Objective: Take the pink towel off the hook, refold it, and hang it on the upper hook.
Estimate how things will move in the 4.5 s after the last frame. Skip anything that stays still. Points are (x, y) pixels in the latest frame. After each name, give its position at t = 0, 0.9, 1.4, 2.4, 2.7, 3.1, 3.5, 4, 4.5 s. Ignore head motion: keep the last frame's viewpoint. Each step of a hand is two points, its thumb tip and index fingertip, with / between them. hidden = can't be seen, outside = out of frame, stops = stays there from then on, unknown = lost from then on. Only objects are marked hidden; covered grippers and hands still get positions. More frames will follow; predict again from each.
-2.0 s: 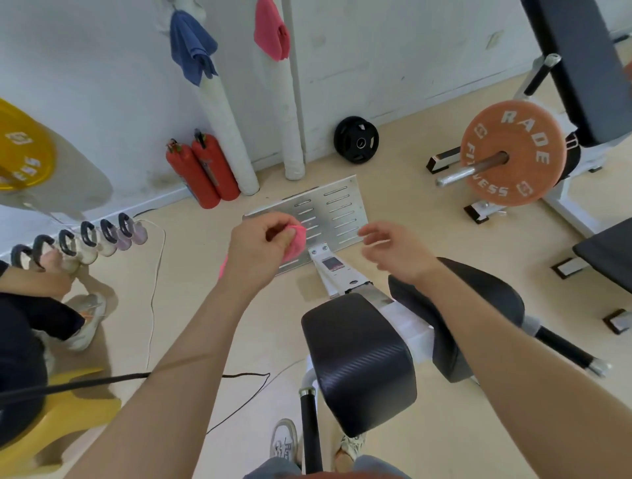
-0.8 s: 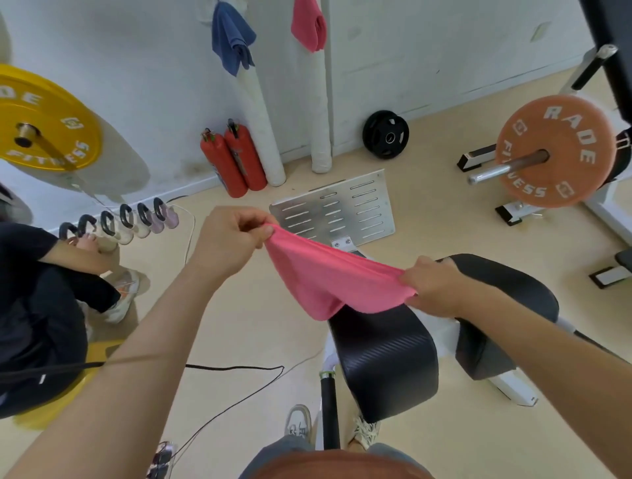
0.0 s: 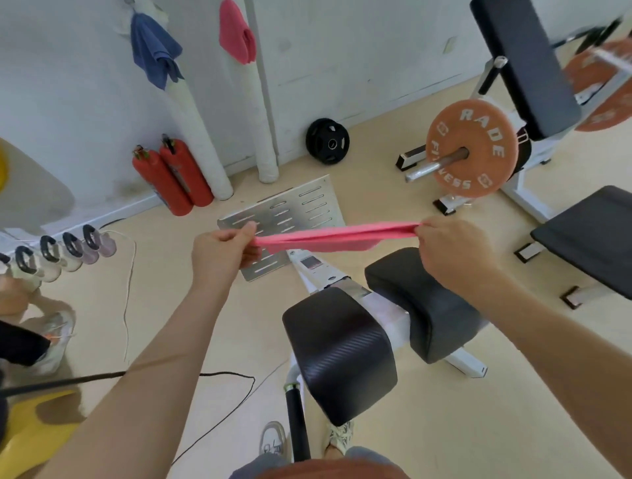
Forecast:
pink towel: (336, 238) (341, 331) (342, 336) (338, 354) (339, 368) (334, 382) (331, 378) (336, 372) (335, 390)
left hand: (252, 224)/(257, 240) (275, 353)/(276, 349) (272, 369)/(277, 360) (255, 384)/(266, 367) (247, 408)/(268, 376) (260, 388)/(254, 393) (255, 375)/(263, 352) (348, 343)/(354, 325) (355, 344)/(365, 323)
right hand: (429, 239)/(427, 244) (424, 363)/(412, 360) (409, 377)/(411, 373) (391, 423)/(387, 409) (386, 468)/(381, 452) outside/(387, 466) (380, 455)/(397, 423) (353, 359)/(365, 353) (348, 339)/(351, 335)

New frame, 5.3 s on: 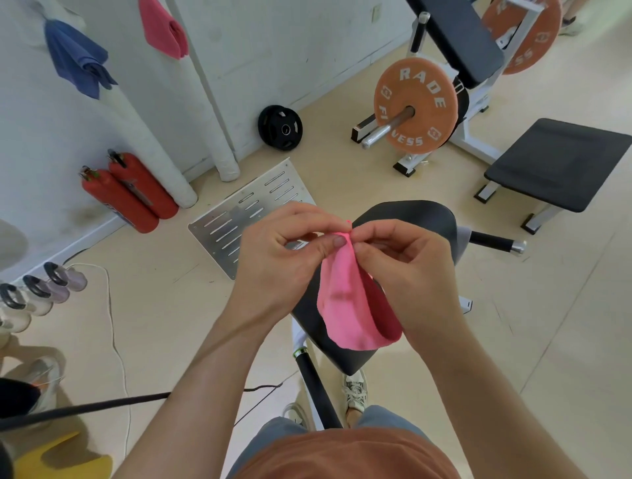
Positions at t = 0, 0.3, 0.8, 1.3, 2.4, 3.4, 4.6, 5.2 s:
pink towel: (351, 298) (346, 303) (354, 287) (350, 290) (351, 259) (326, 235) (318, 198) (326, 275)
left hand: (343, 236)/(351, 222) (350, 235)/(355, 225) (343, 238)/(349, 231) (351, 227)/(360, 209) (282, 251)/(303, 255) (327, 199)/(336, 190) (270, 165)/(272, 158) (323, 311)/(323, 305)
right hand: (350, 244)/(348, 238) (347, 253)/(349, 237) (346, 236)/(348, 231) (361, 221)/(353, 224) (426, 219)/(431, 204) (358, 213)/(343, 203) (349, 146)/(356, 142) (387, 271)/(385, 274)

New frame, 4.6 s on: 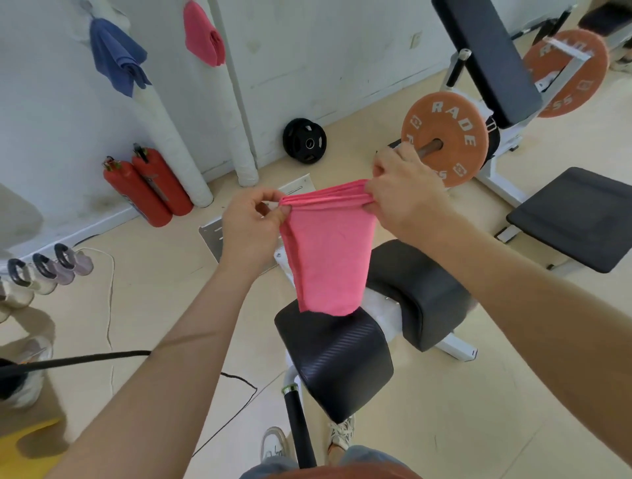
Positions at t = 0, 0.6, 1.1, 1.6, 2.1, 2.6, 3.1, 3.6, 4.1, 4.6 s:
pink towel: (331, 247) (328, 322) (337, 355) (331, 342) (321, 328) (320, 327) (317, 329) (326, 333) (333, 322) (304, 310)
left hand: (286, 206)/(289, 200) (319, 362)/(320, 355) (340, 431)/(342, 425) (309, 347)/(312, 344) (287, 321)/(288, 325) (283, 328)/(291, 333) (286, 324)/(288, 335) (330, 310)/(324, 294) (340, 308)/(329, 297) (277, 254)/(284, 253)
right hand: (372, 196)/(380, 192) (393, 326)/(391, 329) (413, 402)/(402, 395) (370, 326)/(355, 313) (336, 296)/(324, 283) (328, 297)/(340, 300) (333, 295)/(335, 291) (337, 303)/(347, 301) (368, 315)/(365, 306) (336, 277)/(338, 273)

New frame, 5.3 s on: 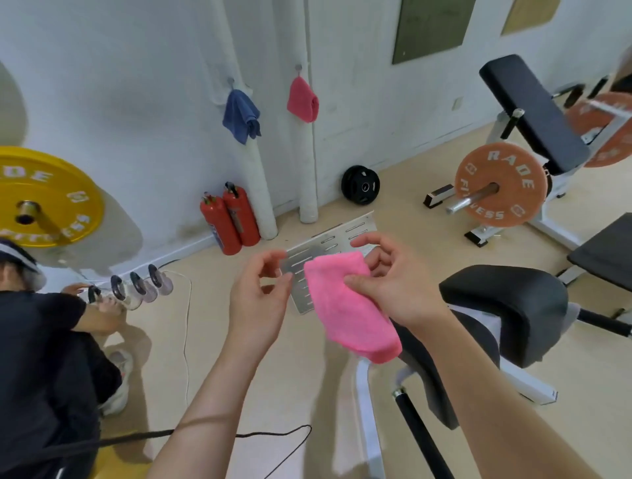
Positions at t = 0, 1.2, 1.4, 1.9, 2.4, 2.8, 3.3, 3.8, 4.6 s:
pink towel: (348, 306) (290, 88) (291, 64) (255, 6) outside outside outside outside outside
left hand: (290, 274)/(289, 254) (297, 54)/(294, 55) (288, 25)/(293, 21) outside outside outside outside outside outside
right hand: (347, 281)/(350, 247) (299, 51)/(299, 52) (289, 29)/(288, 32) outside outside outside outside outside outside

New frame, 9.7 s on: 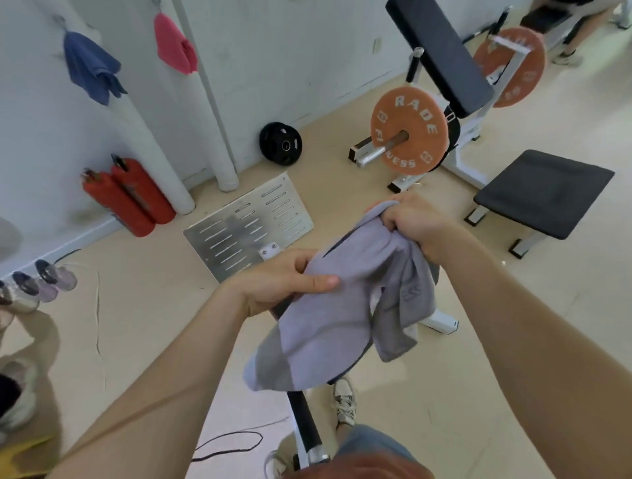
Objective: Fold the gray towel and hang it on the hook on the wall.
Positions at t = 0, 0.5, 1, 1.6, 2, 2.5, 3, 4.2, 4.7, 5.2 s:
gray towel: (341, 301) (339, 167) (351, 264) (341, 240) (343, 237) (352, 259) (351, 266) (352, 267) (347, 244) (326, 229)
left hand: (340, 283)/(345, 282) (267, 182)/(274, 179) (277, 314)/(282, 311) (254, 227)/(245, 215) (272, 266)/(261, 244) (318, 253)/(322, 241) (351, 265)/(342, 254) (342, 227)/(346, 224) (315, 210)/(314, 207) (252, 211)/(248, 208)
right hand: (390, 231)/(377, 232) (400, 162)/(385, 147) (420, 275)/(410, 270) (406, 201)/(395, 196) (424, 260)/(425, 245) (386, 250)/(367, 230) (353, 252)/(351, 237) (351, 226)/(339, 226) (375, 241)/(364, 239) (393, 214)/(386, 213)

